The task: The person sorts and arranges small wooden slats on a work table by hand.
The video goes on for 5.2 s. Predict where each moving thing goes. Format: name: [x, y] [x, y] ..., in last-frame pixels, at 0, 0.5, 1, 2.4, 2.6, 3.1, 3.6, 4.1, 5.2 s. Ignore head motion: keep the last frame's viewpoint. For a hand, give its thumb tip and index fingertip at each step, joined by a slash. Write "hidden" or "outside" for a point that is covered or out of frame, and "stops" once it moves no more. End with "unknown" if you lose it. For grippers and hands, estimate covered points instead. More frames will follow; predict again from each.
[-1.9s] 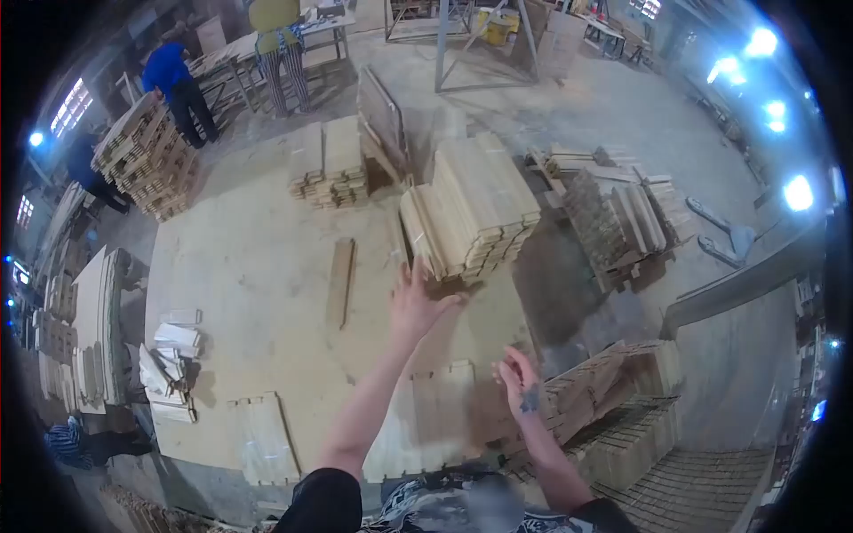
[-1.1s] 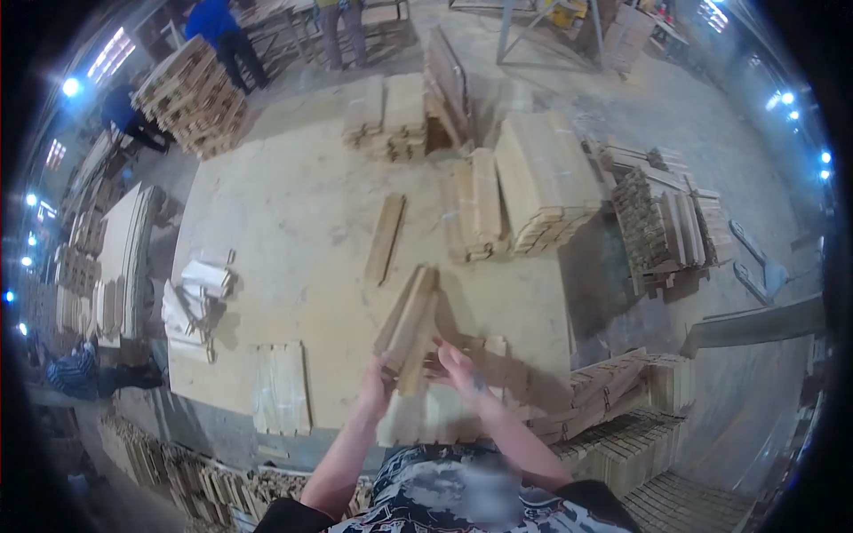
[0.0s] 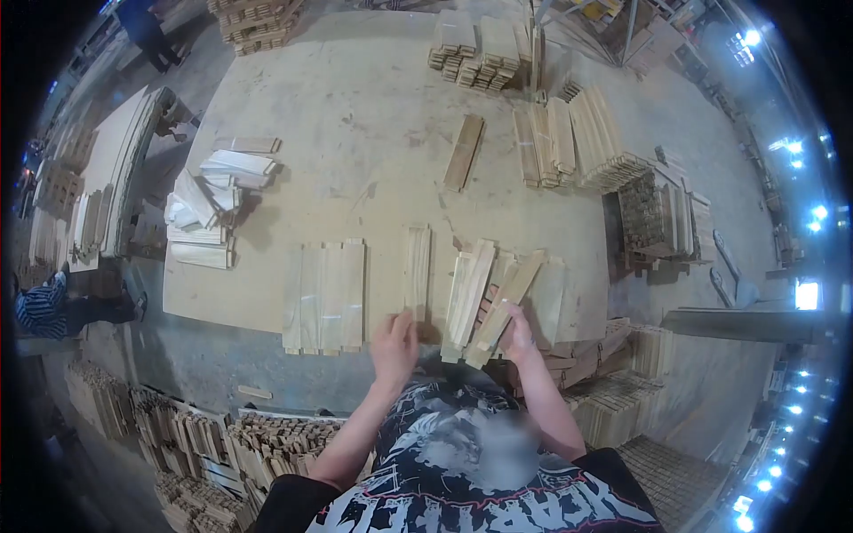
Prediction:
handful of wooden slats: [504, 309] [507, 308] [507, 309] [532, 319] [528, 321] [505, 312] [508, 316] [437, 307] hidden
light wooden slat: [417, 276] [410, 279] [375, 301] [375, 301] hidden hidden hidden hidden hidden
light wooden slat: [472, 293] [481, 293] [477, 296] [403, 297] [405, 298] [403, 308] [403, 308] hidden hidden
tan wooden slat: hidden hidden hidden hidden hidden [461, 301] [436, 294] [393, 296] hidden
left hand: [413, 327]/[411, 314] [413, 309]/[402, 284] [442, 314]/[430, 295] [405, 320]/[398, 299] [413, 327]/[405, 307] [445, 320]/[448, 320] [431, 312]/[425, 294] [399, 310]/[388, 295] [369, 311]/[365, 301]
right hand: [509, 303]/[492, 290] [513, 305]/[490, 288] [511, 306]/[491, 290] [522, 311]/[508, 301] [516, 320]/[506, 300] [506, 317]/[493, 306] [512, 314]/[498, 309] [437, 313]/[445, 289] [485, 310]/[498, 289]

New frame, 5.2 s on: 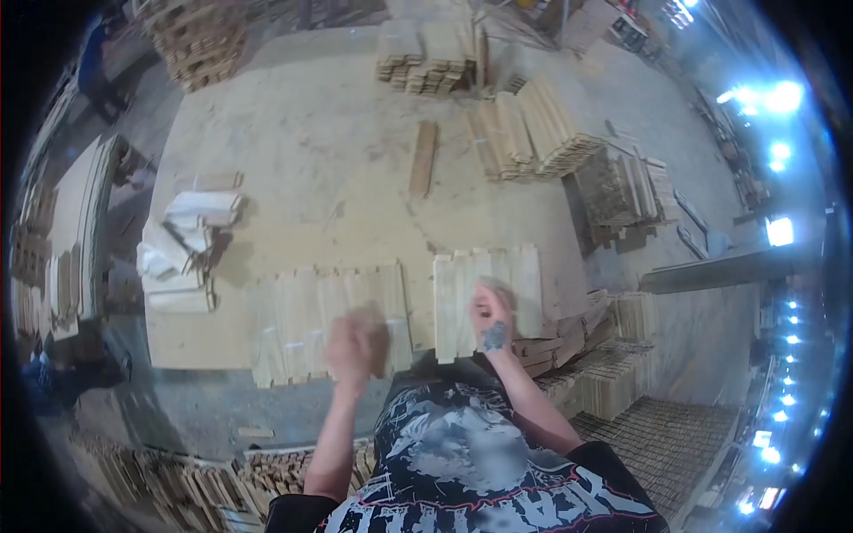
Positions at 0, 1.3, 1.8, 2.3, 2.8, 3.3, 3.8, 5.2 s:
tan wooden slat: hidden hidden hidden [451, 278] [446, 252] [436, 208] stops
handful of pale wooden slats: hidden [511, 126] [490, 257] [490, 297] [524, 288] [549, 292] [564, 282] hidden
left hand: [359, 329]/[354, 319] [515, 146]/[503, 125] [493, 302]/[473, 275] [439, 326]/[444, 314] [438, 288]/[440, 284] [536, 306]/[513, 288] [461, 313]/[444, 304] [462, 361]/[462, 323]
right hand: [470, 306]/[479, 284] [572, 272]/[569, 270] [492, 259]/[481, 257] [491, 296]/[483, 290] [525, 289]/[507, 279] [557, 280]/[537, 285] [568, 276]/[566, 275] [568, 322]/[588, 289]

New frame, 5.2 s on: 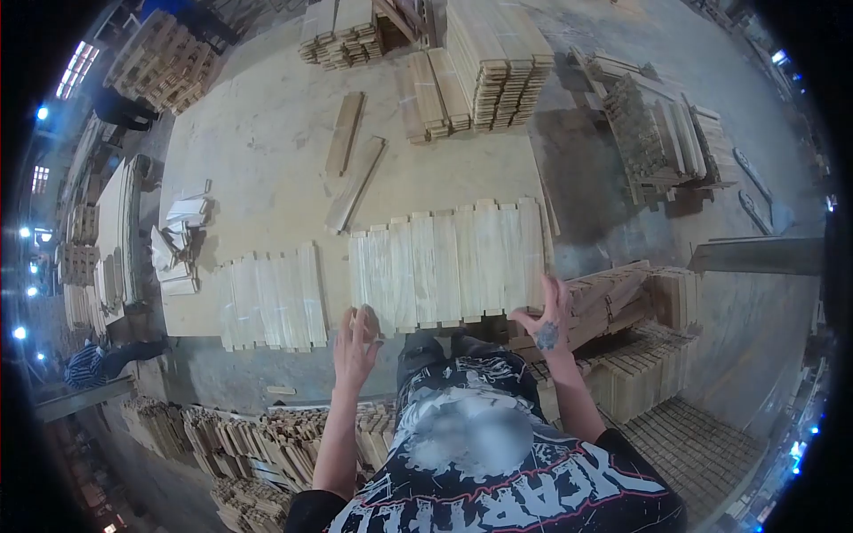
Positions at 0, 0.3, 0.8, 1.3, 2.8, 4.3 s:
bundle of pale wooden slats: [446, 266] [448, 270] [445, 269] [435, 275] [418, 282] [398, 303]
left hand: [376, 346]/[362, 307] [374, 338]/[360, 299] [387, 343]/[363, 301] [381, 344]/[360, 308] [374, 338]/[350, 310] [346, 341]/[350, 339]
right hand: [514, 314]/[544, 273] [513, 315]/[543, 270] [494, 318]/[492, 324] [493, 315]/[488, 326] [514, 295]/[523, 269] [548, 318]/[547, 318]

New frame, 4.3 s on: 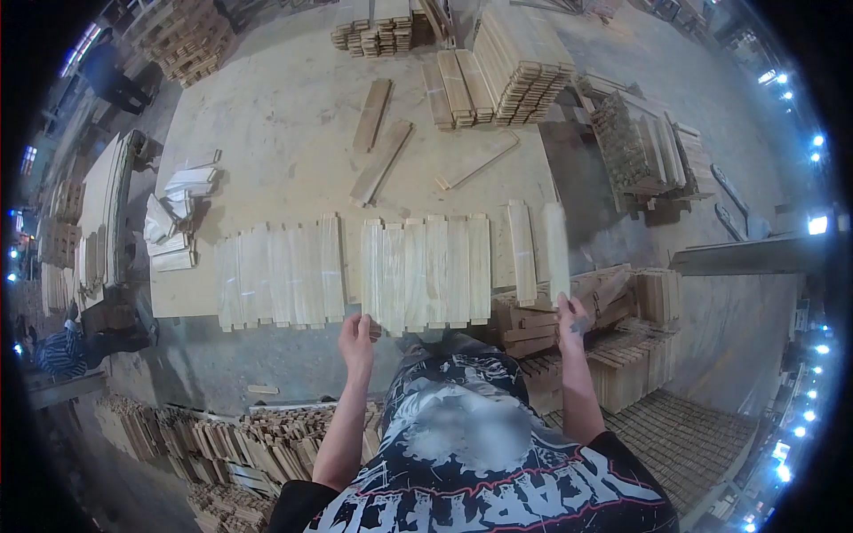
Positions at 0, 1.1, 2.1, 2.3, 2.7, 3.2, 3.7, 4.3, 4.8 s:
bundle of pale wooden slats: [426, 273] [441, 269] [447, 268] [445, 263] [448, 255] [430, 251] [358, 231] [252, 211] [228, 202]
left hand: [365, 316]/[368, 315] [386, 310]/[392, 318] [438, 321]/[420, 304] [450, 319]/[412, 300] [467, 314]/[419, 271] [441, 310]/[393, 263] [336, 296]/[324, 237] [221, 255]/[242, 224] [231, 252]/[228, 205]
right hand: [560, 294]/[557, 295] [509, 293]/[505, 299] [453, 321]/[458, 308] [458, 314]/[456, 307] [478, 271]/[442, 293] [454, 278]/[427, 295] [355, 242]/[367, 212] [225, 248]/[260, 174] [212, 213]/[247, 189]

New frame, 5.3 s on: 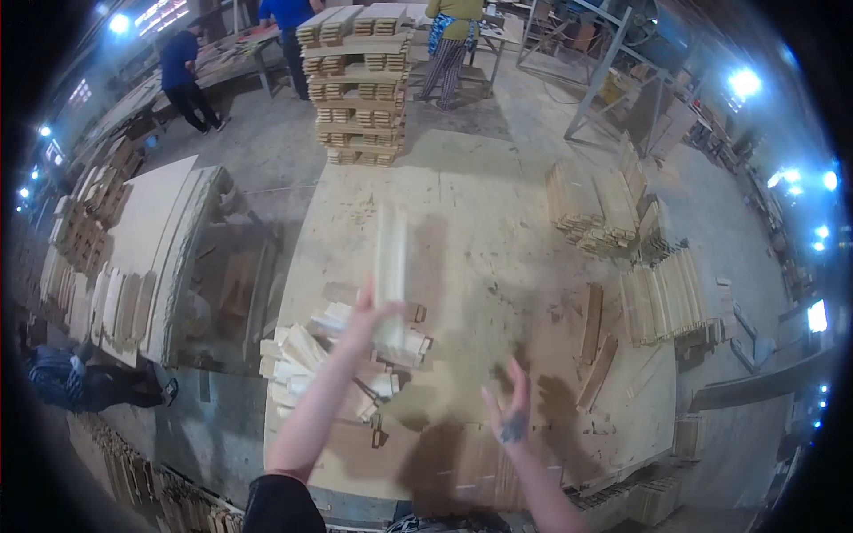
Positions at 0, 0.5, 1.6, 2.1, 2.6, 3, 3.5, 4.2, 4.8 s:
dark brown wooden slat: [592, 322] [592, 322] [592, 322] [592, 322] [592, 322] [592, 322] [592, 322] [592, 322] [596, 367]
tan wooden slat: [597, 373] [597, 373] [597, 373] [597, 373] [597, 373] [600, 374] [592, 385] [571, 457] hidden
bundle of pale wooden slats: [391, 276] [332, 194] [328, 203] stops
left hand: [395, 304]/[380, 279] [340, 219]/[319, 189] [322, 225]/[275, 192] [416, 509]/[395, 499] [532, 473]/[526, 459] [589, 415]/[583, 398] [588, 425]/[584, 421] [579, 349]/[567, 335] [592, 390]/[591, 389]
right hand: [483, 393]/[515, 364] [496, 422]/[516, 405] [504, 426]/[522, 407] [577, 483]/[580, 471] [591, 485]/[594, 476] [617, 475]/[618, 467] [647, 398]/[647, 389] [639, 388]/[639, 379] [640, 386]/[641, 378]

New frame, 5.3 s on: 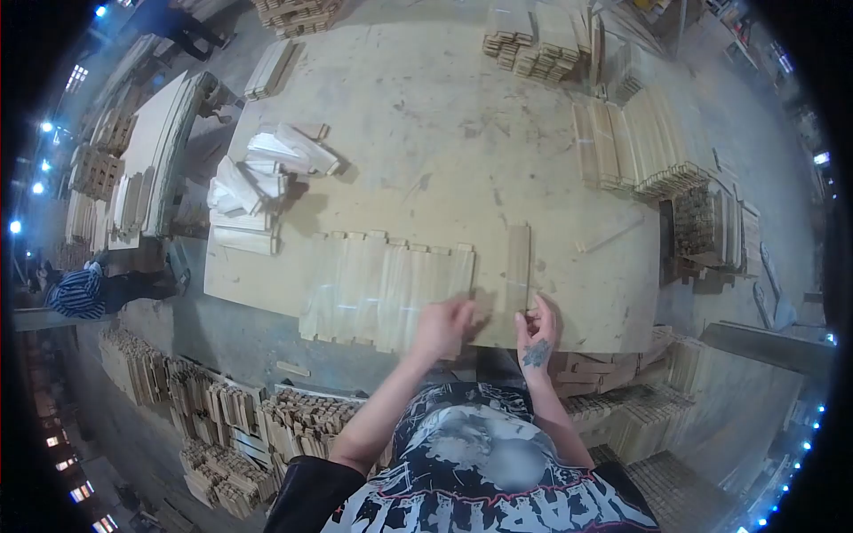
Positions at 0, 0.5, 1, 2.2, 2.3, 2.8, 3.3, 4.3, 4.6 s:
bundle of tan wooden slats: [385, 290] [385, 290] [390, 293] [389, 290] [391, 289] [383, 305] [380, 299] [454, 275] [465, 270]
left hand: [467, 305]/[466, 304] [300, 317]/[299, 315] [326, 324]/[323, 324] [353, 331]/[354, 336] [360, 331]/[359, 334] [366, 357]/[354, 334] [390, 343]/[349, 307] [387, 362]/[394, 305] [344, 348]/[406, 283]
right hand: [519, 316]/[536, 297] [468, 353]/[483, 337] [443, 347]/[455, 336] [398, 345]/[409, 334] [396, 342]/[409, 331] [381, 366]/[396, 338] [431, 350]/[436, 328] [451, 320]/[454, 238] [460, 341]/[475, 238]

